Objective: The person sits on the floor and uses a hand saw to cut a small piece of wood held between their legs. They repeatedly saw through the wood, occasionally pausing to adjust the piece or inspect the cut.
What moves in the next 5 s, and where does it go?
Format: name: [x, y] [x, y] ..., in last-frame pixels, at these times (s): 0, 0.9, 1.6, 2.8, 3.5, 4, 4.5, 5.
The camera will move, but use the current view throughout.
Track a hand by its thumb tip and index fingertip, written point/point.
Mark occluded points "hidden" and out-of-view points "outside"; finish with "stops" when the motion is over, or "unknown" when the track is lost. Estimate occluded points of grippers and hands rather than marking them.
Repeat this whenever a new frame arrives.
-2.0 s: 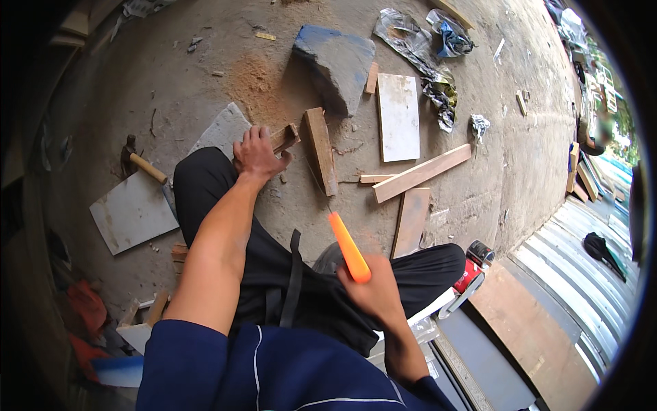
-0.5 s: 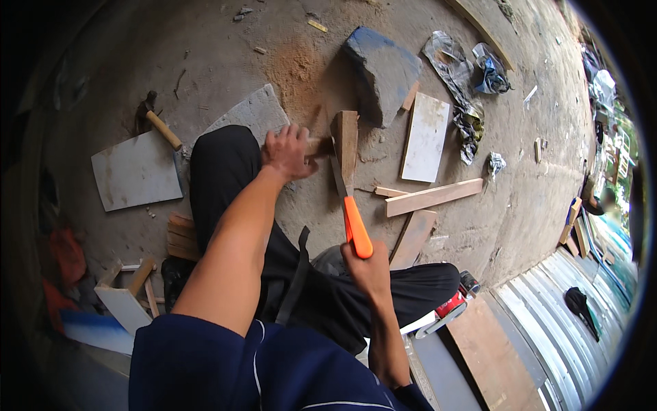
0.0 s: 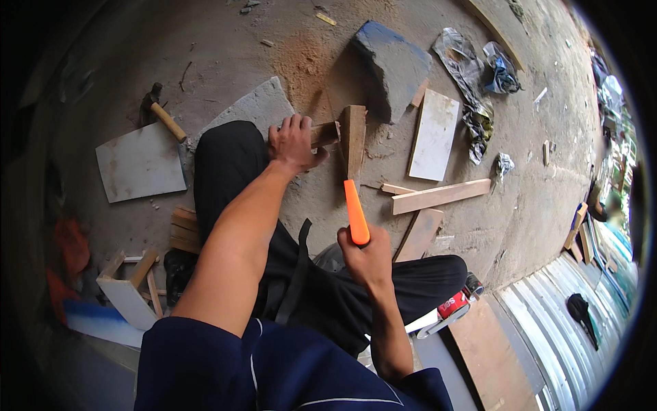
hand saw with orange handle: [348, 182] [349, 189] [350, 182] [432, 197] [465, 171] [414, 275] [364, 215] [331, 168]
short brown wooden block: [316, 136] [316, 130] [314, 129] [336, 156] [285, 219] [237, 264] [258, 235] [272, 199]
left hand: [321, 151]/[306, 123] [320, 145]/[305, 118] [322, 143]/[305, 117] [375, 142]/[370, 115] [335, 150]/[367, 177] [270, 208]/[323, 235] [303, 193]/[322, 189] [284, 193]/[314, 146]
right hand: [341, 234]/[347, 240] [343, 246]/[348, 247] [348, 242]/[355, 245] [426, 236]/[428, 228] [418, 228]/[423, 192] [337, 314]/[368, 257] [333, 274]/[350, 215] [312, 228]/[325, 180]

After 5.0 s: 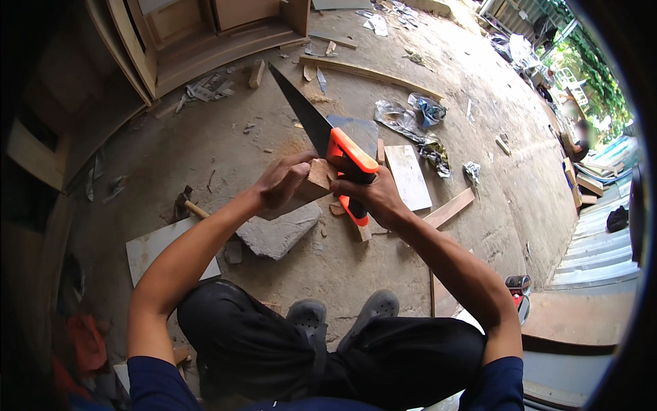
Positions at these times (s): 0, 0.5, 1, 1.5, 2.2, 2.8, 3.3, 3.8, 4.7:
hand saw with orange handle: [331, 144] [324, 151] [311, 162] [310, 154] [328, 195] [337, 199] [324, 211] [328, 209] [323, 198]
short brown wooden block: [303, 190] [305, 188] [302, 200] [297, 185] [296, 194] [298, 188] [289, 192] [292, 196] [291, 200]
left hand: [310, 170]/[320, 161] [315, 182]/[320, 168] [302, 168]/[312, 172] [317, 194]/[297, 163] [302, 205]/[293, 184] [305, 189]/[295, 178] [290, 184]/[285, 187] [294, 191]/[285, 190] [293, 196]/[282, 198]
right hand: [334, 186]/[331, 164] [322, 192]/[321, 171] [313, 195]/[312, 179] [310, 180]/[314, 170] [324, 219]/[325, 228] [335, 228]/[341, 238] [330, 241]/[337, 238] [343, 241]/[348, 239] [338, 229]/[340, 225]

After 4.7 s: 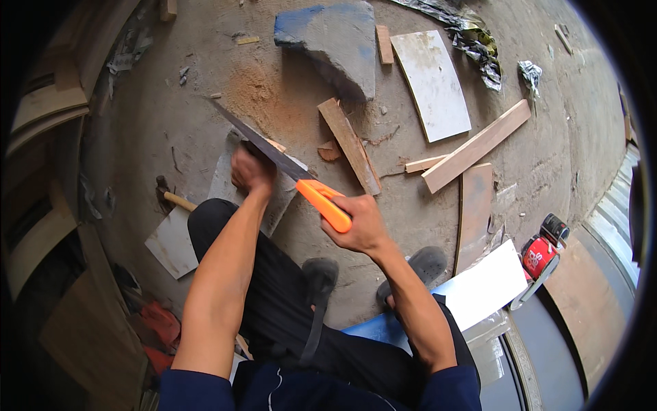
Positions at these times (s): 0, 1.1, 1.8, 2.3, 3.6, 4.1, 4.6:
hand saw with orange handle: [295, 176] [267, 159] [274, 162] [288, 168] [311, 188] [328, 198] [283, 167]
left hand: [267, 146]/[255, 153] [268, 146]/[262, 149] [268, 143]/[259, 148] [260, 146]/[255, 151] [254, 142]/[252, 150] [250, 140]/[250, 149] [256, 146]/[254, 150]
right hand: [321, 225]/[326, 213] [306, 207]/[308, 197] [309, 210]/[317, 200] [321, 216]/[325, 207] [351, 239]/[355, 228] [355, 244]/[359, 232] [325, 219]/[329, 209]

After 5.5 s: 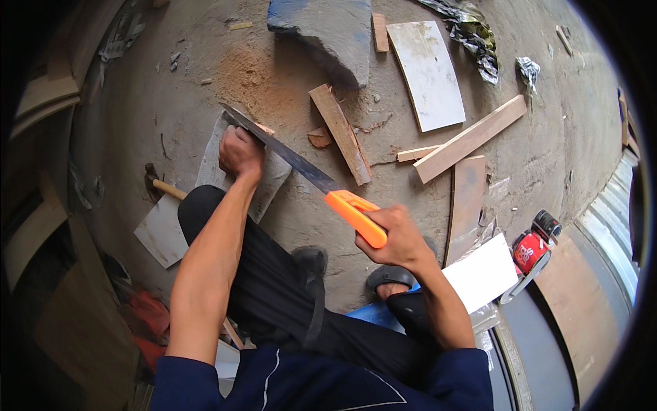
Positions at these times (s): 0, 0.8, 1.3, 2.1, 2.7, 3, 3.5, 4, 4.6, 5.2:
hand saw with orange handle: [319, 183] [298, 168] [283, 160] [297, 179] [299, 161] [299, 166] [297, 178] [263, 139] [278, 149] [275, 146]
left hand: [238, 127]/[240, 136] [240, 124]/[239, 135] [252, 122]/[242, 134] [241, 124]/[241, 137] [236, 127]/[238, 136] [234, 126]/[236, 136] [246, 124]/[237, 134] stops
right hand: [354, 235]/[357, 223] [331, 226]/[339, 218] [315, 212]/[325, 204] [321, 231]/[329, 221] [334, 225]/[338, 213] [339, 223]/[342, 215] [323, 225]/[332, 217] [289, 194]/[303, 188] [311, 203]/[324, 198] [302, 199]/[309, 192]

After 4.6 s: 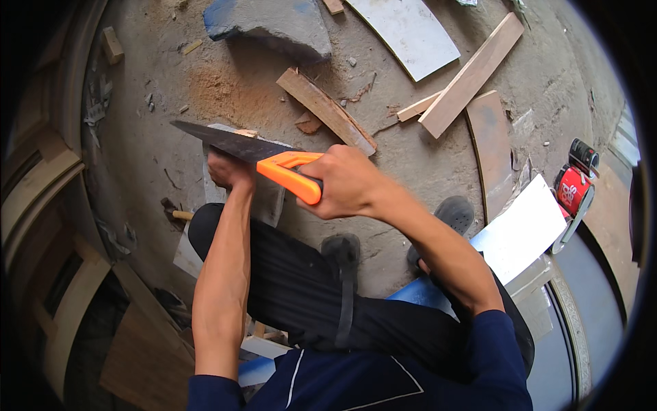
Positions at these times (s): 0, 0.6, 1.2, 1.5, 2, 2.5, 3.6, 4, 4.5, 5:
hand saw with orange handle: [255, 156] [256, 153] [285, 161] [262, 156] [297, 166] [296, 170] [247, 146] [293, 164] [276, 159] [311, 167]
right hand: [305, 200]/[319, 190] [300, 197]/[306, 187] [332, 211]/[332, 197] [309, 196]/[314, 186] [339, 211]/[345, 199] [347, 214]/[350, 205] [305, 191]/[309, 178] [344, 211]/[346, 197] [331, 202]/[334, 189] [369, 210]/[374, 203]

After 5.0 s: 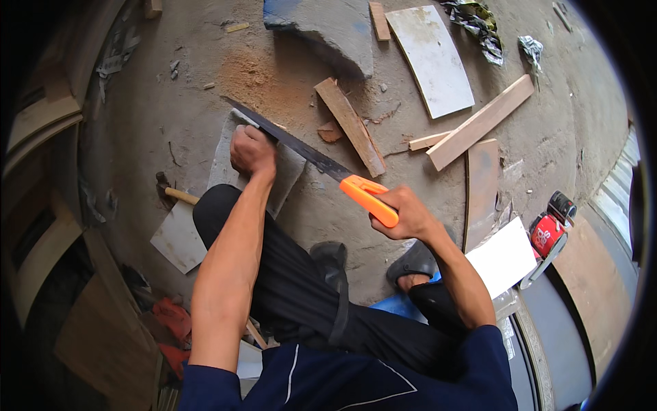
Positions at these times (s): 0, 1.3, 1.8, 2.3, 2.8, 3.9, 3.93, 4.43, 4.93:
hand saw with orange handle: [331, 172] [318, 164] [329, 176] [324, 171] [321, 176] [268, 135] [269, 134] [291, 146] [283, 140]
right hand: [375, 221]/[380, 215] [351, 208]/[356, 204] [357, 222]/[362, 215] [356, 218]/[362, 211] [355, 228]/[365, 219] [311, 188]/[320, 179] [311, 188]/[320, 180] [334, 201]/[342, 192] [329, 192]/[336, 183]

